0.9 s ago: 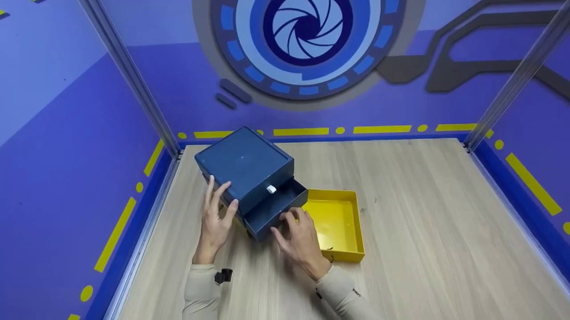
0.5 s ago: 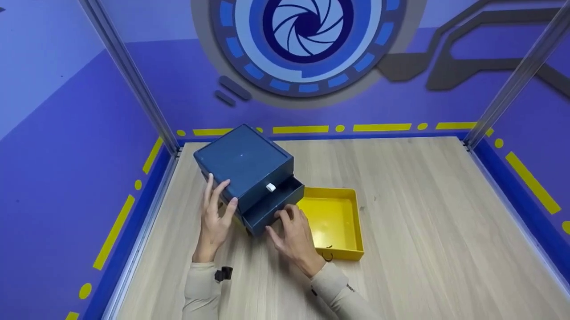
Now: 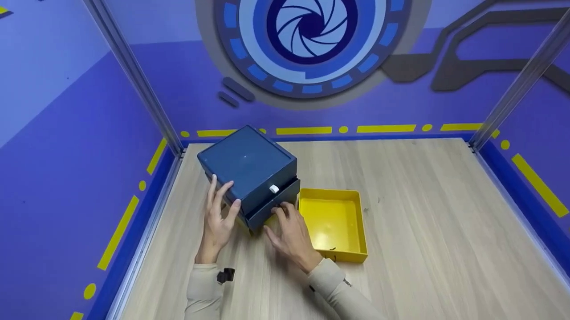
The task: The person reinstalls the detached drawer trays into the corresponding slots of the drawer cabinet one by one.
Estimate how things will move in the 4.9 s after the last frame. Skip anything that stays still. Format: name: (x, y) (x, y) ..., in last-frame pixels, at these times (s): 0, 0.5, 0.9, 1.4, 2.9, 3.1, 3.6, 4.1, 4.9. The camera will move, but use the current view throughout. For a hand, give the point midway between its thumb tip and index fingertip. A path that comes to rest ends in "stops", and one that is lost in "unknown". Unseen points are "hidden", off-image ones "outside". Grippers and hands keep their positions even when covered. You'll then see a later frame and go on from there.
yellow drawer tray: (332, 225) (332, 225) (332, 225) (330, 225) (313, 235) (306, 239) (295, 238) stops
right hand: (272, 222) (269, 220) (291, 229) (322, 256) (327, 268) (324, 271) (317, 268) (313, 265) (320, 263)

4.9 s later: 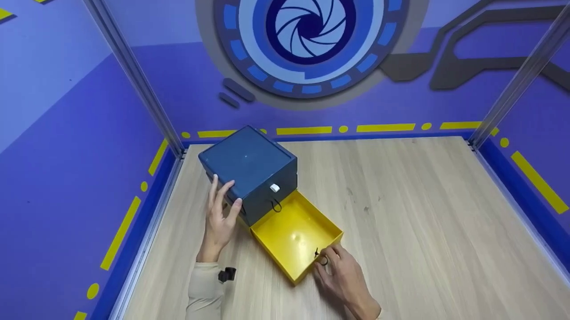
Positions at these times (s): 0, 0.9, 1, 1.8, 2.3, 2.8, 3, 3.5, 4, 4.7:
yellow drawer tray: (296, 236) (288, 230) (287, 229) (284, 227) (281, 225) (280, 222) (278, 221) (276, 219) (275, 217) (273, 216)
right hand: (322, 262) (310, 250) (308, 248) (300, 240) (294, 234) (291, 230) (289, 230) (284, 226) (279, 224) (293, 209)

